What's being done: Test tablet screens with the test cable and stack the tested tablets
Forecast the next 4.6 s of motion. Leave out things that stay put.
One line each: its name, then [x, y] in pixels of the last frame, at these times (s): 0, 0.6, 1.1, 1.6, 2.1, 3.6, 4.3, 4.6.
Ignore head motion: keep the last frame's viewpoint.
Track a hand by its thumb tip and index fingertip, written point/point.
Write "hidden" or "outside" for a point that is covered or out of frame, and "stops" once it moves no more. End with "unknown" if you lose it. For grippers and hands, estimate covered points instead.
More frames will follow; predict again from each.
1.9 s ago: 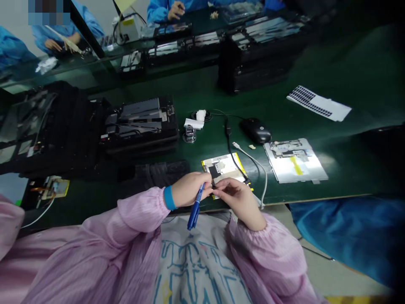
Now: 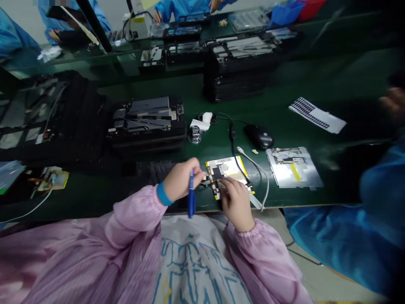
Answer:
blue pen: [191, 194] [122, 178] [108, 173] [107, 178] stops
black tablet screen: [158, 174] [157, 189] [159, 189] [161, 189] [162, 191] [157, 195] [165, 191] [165, 190]
clear protective film: hidden [158, 188] [157, 189] [157, 191] [156, 191] [156, 199] [148, 231] [143, 223]
left hand: [203, 174]/[195, 176] [128, 168]/[118, 170] [123, 163]/[116, 169] [123, 168]/[117, 171] [123, 169]/[117, 173] [121, 171]/[114, 175] [126, 173]/[117, 174] [125, 172]/[117, 173]
right hand: [223, 190]/[217, 181] [212, 174]/[218, 161] [211, 173]/[216, 163] [164, 212]/[159, 196] [155, 219]/[148, 207] [177, 185]/[180, 187] [172, 238]/[164, 233] [139, 296]/[111, 263]

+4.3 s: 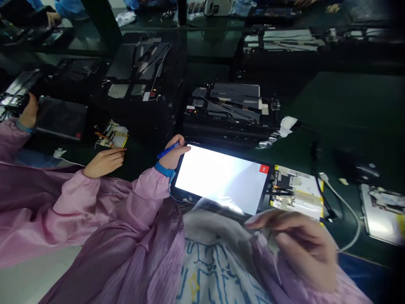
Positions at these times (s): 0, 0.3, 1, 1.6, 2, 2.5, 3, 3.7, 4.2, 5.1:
blue pen: [169, 150] [169, 149] [166, 148] [167, 148] [165, 148] [164, 147] [159, 149] stops
black tablet screen: [221, 181] [222, 179] [220, 177] [220, 178] [218, 180] [222, 176] [221, 178] [219, 177] [220, 178] [212, 182]
clear protective film: [225, 218] [221, 207] [289, 177] [268, 163] [219, 185] [222, 204] [223, 191] [219, 177] [220, 178] [209, 176]
left hand: [190, 149]/[180, 146] [190, 147]/[180, 145] [190, 145]/[179, 144] [190, 146]/[179, 146] [189, 145]/[178, 146] [189, 143]/[179, 145] [186, 134]/[177, 145] [185, 132]/[178, 144] [188, 136]/[179, 144] [185, 136]/[177, 146]
right hand: [262, 238]/[256, 230] [215, 281]/[192, 236] outside/[352, 128] [352, 102]/[307, 117] [263, 197]/[239, 177] [207, 301]/[182, 231] [221, 241]/[206, 216] [208, 187]/[204, 173] unknown

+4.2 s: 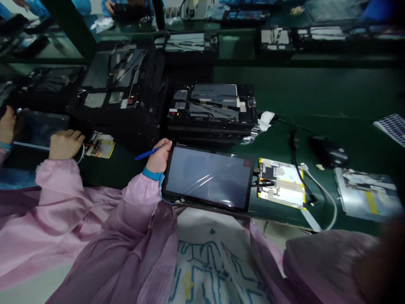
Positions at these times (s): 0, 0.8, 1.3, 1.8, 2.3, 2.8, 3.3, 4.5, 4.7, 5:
blue pen: [147, 154] [146, 155] [147, 155] [148, 154] [149, 153] [152, 154] [151, 154] [148, 150] [148, 146] [150, 146]
black tablet screen: [209, 178] [201, 182] [204, 181] [206, 180] [209, 179] [210, 179] [209, 177] [207, 175] stops
clear protective film: [209, 178] [197, 178] [206, 174] [207, 177] [209, 179] [210, 179] [209, 177] [207, 175] stops
white test cable: [332, 199] [332, 199] [332, 199] [332, 199] [332, 199] [332, 199] [332, 199] [304, 175] [262, 187] [263, 181]

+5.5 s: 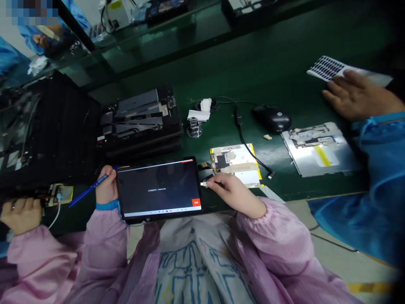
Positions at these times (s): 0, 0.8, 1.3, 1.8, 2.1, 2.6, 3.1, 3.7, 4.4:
black tablet screen: [159, 190] [160, 192] [160, 194] [164, 197] [163, 197] [163, 196] [163, 196] stops
clear protective film: [159, 190] [160, 192] [160, 194] [164, 197] [163, 197] [163, 196] [163, 196] stops
white test cable: [205, 184] [205, 188] [203, 191] [204, 194] [206, 195] [206, 196] [205, 195] [279, 167] [213, 185]
black adapter cable: [243, 140] [243, 140] [243, 140] [243, 140] [243, 140] [243, 140] [243, 140] [244, 143] [208, 148]
right hand: [207, 182]/[208, 189] [205, 185]/[206, 193] [202, 188]/[207, 198] [204, 199]/[201, 193] [204, 200]/[201, 195] [204, 200]/[201, 193] [204, 199]/[200, 192] [258, 172]/[265, 173] [207, 191]/[207, 190]

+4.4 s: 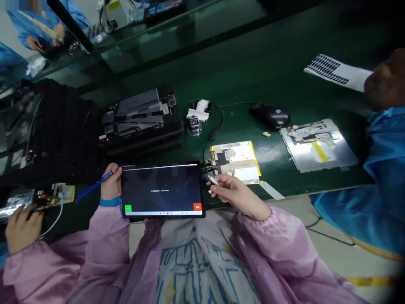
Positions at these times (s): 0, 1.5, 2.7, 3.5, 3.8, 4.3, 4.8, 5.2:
blue pen: [96, 184] [97, 190] [104, 190] [105, 190] [104, 191] [107, 189] [111, 188] [110, 188]
white test cable: [213, 181] [204, 187] [209, 192] [209, 192] [219, 186] [244, 177] [272, 166] [272, 166]
black adapter cable: [208, 145] [210, 147] [210, 147] [209, 151] [209, 146] [243, 139] stops
left hand: [123, 168]/[113, 172] [120, 172]/[112, 178] [123, 172]/[115, 177] [123, 173]/[115, 177] [124, 173]/[116, 177] [124, 174]/[116, 179] [125, 176]/[119, 181] [125, 177]/[119, 181]
right hand: [208, 186]/[208, 186] [197, 192]/[206, 186] [205, 193]/[203, 192] [205, 196]/[203, 194] [219, 189]/[219, 190] [270, 111]/[276, 102] [148, 243]/[132, 221] [150, 241]/[138, 215]

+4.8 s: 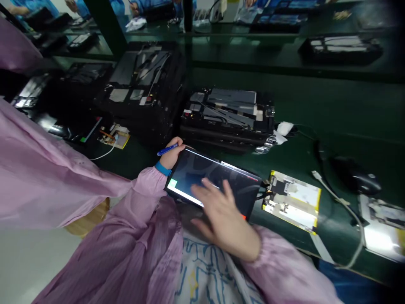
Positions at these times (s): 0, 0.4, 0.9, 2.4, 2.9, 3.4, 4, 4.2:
right hand: [196, 214]/[191, 188] [195, 213]/[196, 186] [221, 216]/[215, 205] [227, 212]/[258, 196] [227, 211]/[257, 196] [227, 212]/[257, 198] [236, 214]/[261, 197] [245, 212]/[272, 194]

